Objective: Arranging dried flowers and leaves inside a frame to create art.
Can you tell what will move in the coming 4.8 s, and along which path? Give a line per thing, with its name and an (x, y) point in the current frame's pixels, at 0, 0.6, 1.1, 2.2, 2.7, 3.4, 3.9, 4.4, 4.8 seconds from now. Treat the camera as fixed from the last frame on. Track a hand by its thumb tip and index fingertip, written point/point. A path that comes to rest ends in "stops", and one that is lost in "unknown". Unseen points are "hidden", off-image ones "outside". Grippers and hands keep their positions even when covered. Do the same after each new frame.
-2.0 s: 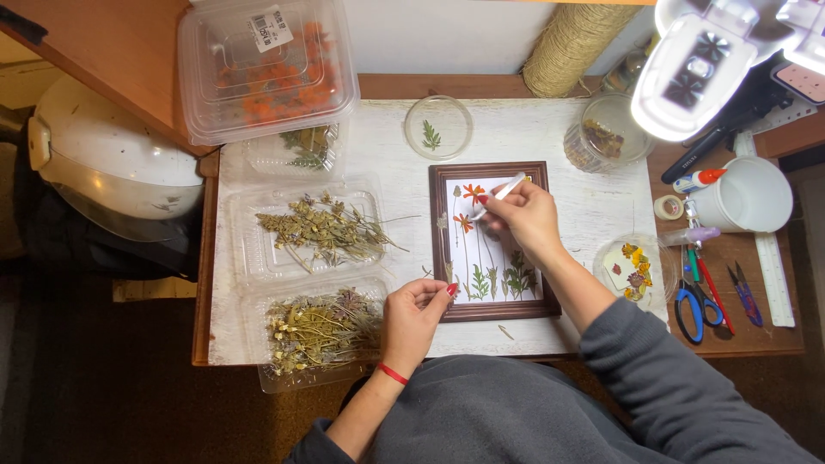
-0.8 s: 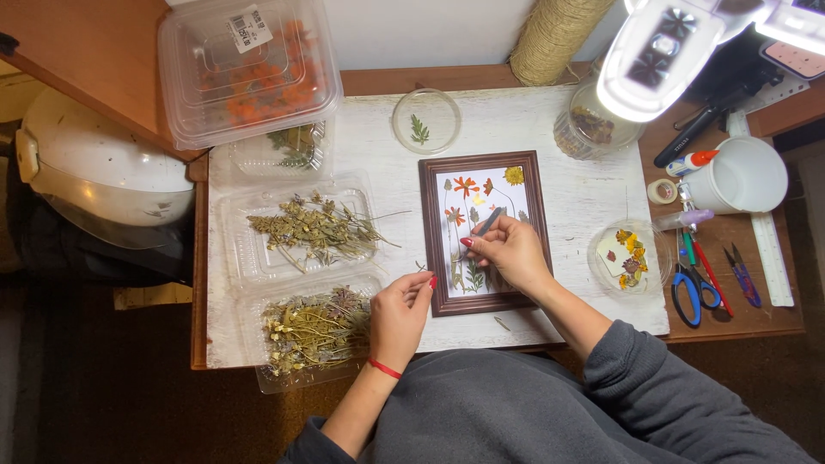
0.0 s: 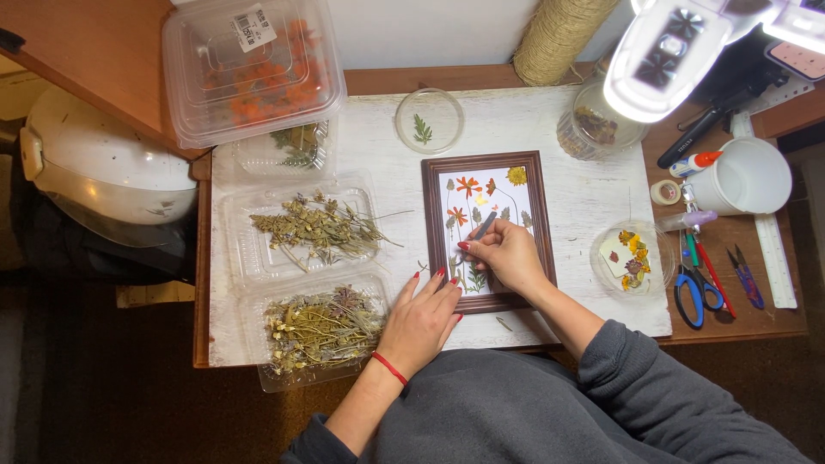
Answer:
curved metal tweezers: (478, 235) (478, 235) (478, 235) (475, 235) (481, 215) (473, 211) (481, 174) (479, 173) (526, 194)
left hand: (459, 317)/(456, 291) (458, 316)/(456, 291) (457, 316)/(456, 291) (456, 316)/(455, 293) (460, 308)/(456, 283) (463, 298)/(451, 265) (464, 302)/(452, 265) (463, 308)/(452, 271) (506, 382)/(507, 325)
right hand: (468, 245)/(472, 242) (467, 244)/(473, 241) (467, 245)/(472, 242) (464, 246)/(470, 243) (468, 224)/(477, 222) (462, 220)/(471, 219) (468, 180)/(477, 177) (467, 181)/(477, 179) (515, 199)/(520, 196)

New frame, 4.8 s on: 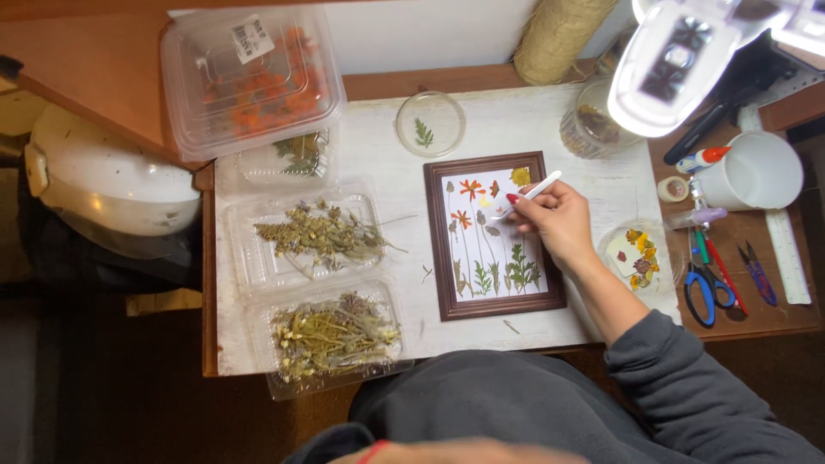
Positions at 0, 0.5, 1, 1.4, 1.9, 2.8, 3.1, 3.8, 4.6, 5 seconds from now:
curved metal tweezers: (528, 195) (589, 201) (619, 210) (617, 216) (559, 200) (488, 160) (486, 159) (496, 162) stops
long dried stem with gray bud: (450, 189) (450, 189) (450, 189) (450, 189) (450, 189) (450, 189) (450, 189) (462, 188) stops
left hand: (507, 390)/(507, 332) (556, 339)/(548, 272) (484, 171)/(487, 144) (715, 356)/(711, 286) (588, 339)/(579, 281) (485, 299)/(469, 257) (489, 303)/(471, 258) (491, 306)/(470, 257) (489, 281)/(473, 235) (493, 291)/(475, 245)
right hand: (517, 200)/(523, 197) (576, 201)/(582, 196) (611, 211)/(615, 204) (604, 219)/(606, 213) (551, 204)/(549, 197) (470, 161)/(478, 159) (471, 162)/(479, 176) (484, 163)/(484, 163) (485, 164)/(486, 169) (489, 161)/(488, 162)

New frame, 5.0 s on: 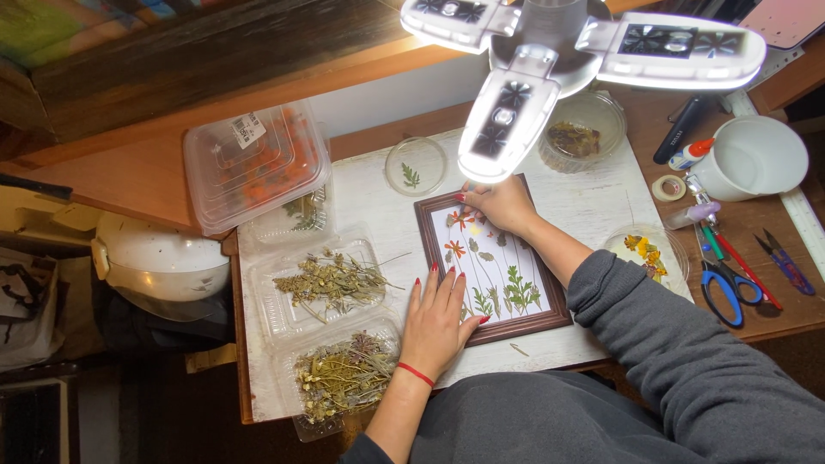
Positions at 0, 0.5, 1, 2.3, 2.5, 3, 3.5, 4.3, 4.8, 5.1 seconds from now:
curved metal tweezers: (472, 193) (470, 192) (473, 190) (576, 183) (580, 185) (538, 223) (465, 241) (446, 244) (444, 243) (453, 235)
long dried stem with gray bud: (451, 220) (451, 221) (453, 220) (555, 219) (556, 219) (548, 219) (540, 220) stops
left hand: (482, 319)/(459, 276) (483, 330)/(454, 288) (477, 309)/(455, 271) (445, 336)/(445, 315) (443, 321)/(447, 299) (443, 308)/(442, 277) (454, 357)/(446, 332) stops
right hand: (463, 196)/(464, 196) (461, 196)/(465, 200) (466, 195)/(469, 201) (565, 194)/(570, 188) (571, 195)/(575, 185) (528, 228)/(531, 225) (456, 253)/(462, 254) (439, 251)/(447, 251) (436, 252)/(443, 251) (446, 245)/(454, 244)

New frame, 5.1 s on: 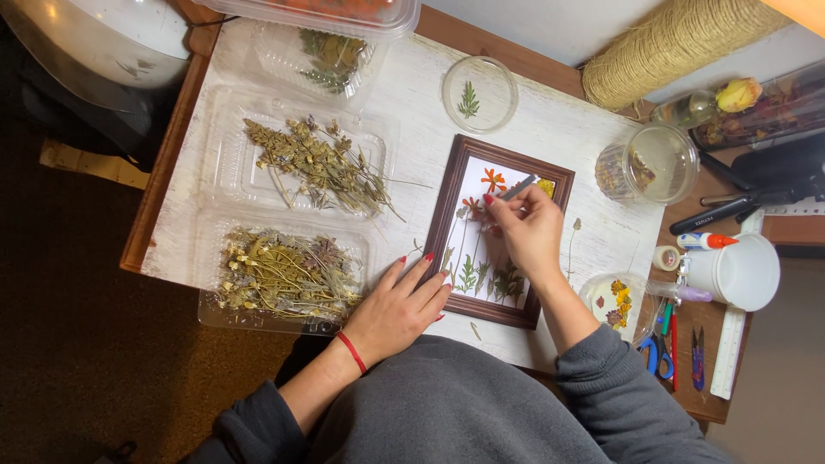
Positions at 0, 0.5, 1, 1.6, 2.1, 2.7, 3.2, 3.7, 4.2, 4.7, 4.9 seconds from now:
curved metal tweezers: (508, 196) (529, 194) (497, 209) (492, 209) (492, 209) (568, 208) (515, 219) (501, 220) stops
left hand: (441, 317)/(445, 285) (467, 301)/(467, 257) (477, 306)/(473, 242) (475, 311)/(465, 234) (474, 311)/(465, 234) (475, 310)/(470, 234) (470, 333)/(463, 262) (471, 325)/(469, 258) stops
right hand: (495, 200)/(502, 204) (522, 199)/(516, 212) (494, 219)/(486, 201) (491, 220)/(496, 214) (491, 221)/(498, 218) (564, 200)/(546, 196) (516, 231)/(518, 228) (500, 232)/(506, 227) stops

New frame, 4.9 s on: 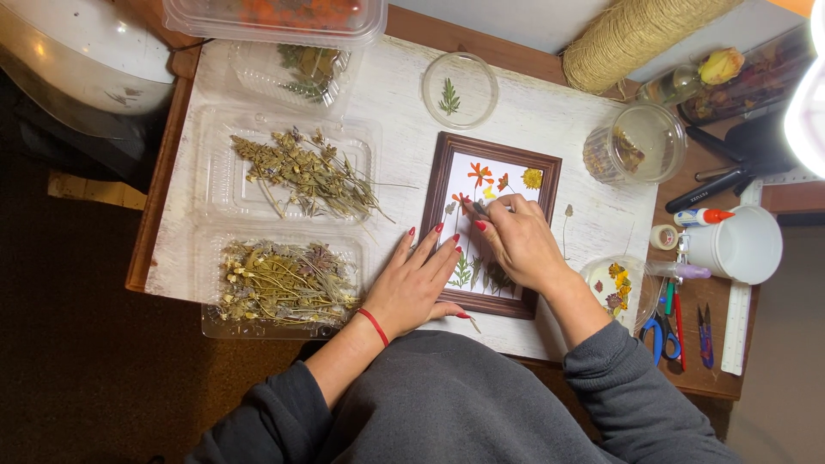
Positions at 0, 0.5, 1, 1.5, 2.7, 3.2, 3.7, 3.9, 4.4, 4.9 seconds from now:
curved metal tweezers: (481, 211) (565, 207) (591, 229) (549, 220) (516, 198) (507, 257) (529, 252) (516, 240) (500, 234) (497, 233)
left hand: (466, 317)/(455, 250) (461, 325)/(452, 251) (445, 341)/(436, 283) (469, 325)/(458, 266) (478, 310)/(467, 247) (439, 305)/(454, 286) (442, 310)/(456, 287) (441, 311)/(456, 292) (437, 311)/(450, 292) (435, 311)/(449, 293)
right hand: (482, 225)/(487, 218) (562, 198)/(548, 209) (602, 215)/(584, 229) (536, 224)/(542, 219) (504, 207)/(515, 198) (494, 262)/(502, 258) (515, 257)/(523, 252) (503, 246)/(512, 242) (488, 243)/(497, 238) (486, 243)/(497, 240)

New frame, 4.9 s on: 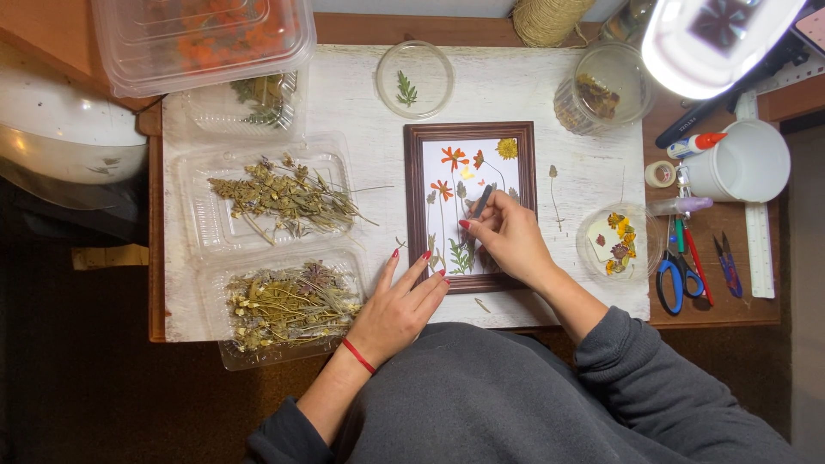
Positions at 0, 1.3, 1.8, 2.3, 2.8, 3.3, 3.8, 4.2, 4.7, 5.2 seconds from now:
curved metal tweezers: (477, 210) (487, 216) (505, 208) (538, 188) (578, 178) (607, 202) (621, 212) (609, 199) (593, 183) (550, 206)
left hand: (431, 303)/(442, 281) (453, 312)/(454, 275) (453, 315)/(454, 274) (443, 314)/(437, 277) (362, 313)/(347, 279) (306, 312)/(257, 275) (284, 287)/(218, 255) (139, 308)/(101, 316) (137, 293)/(146, 297) (143, 287)/(159, 299)
right hand: (468, 223)/(479, 218) (473, 226)/(482, 222) (492, 217)/(500, 210) (525, 191)/(534, 184) (568, 179)/(579, 173) (592, 203)/(603, 196) (606, 214)/(618, 208) (598, 200)/(608, 194) (578, 186)/(585, 183) (543, 210)/(547, 207)

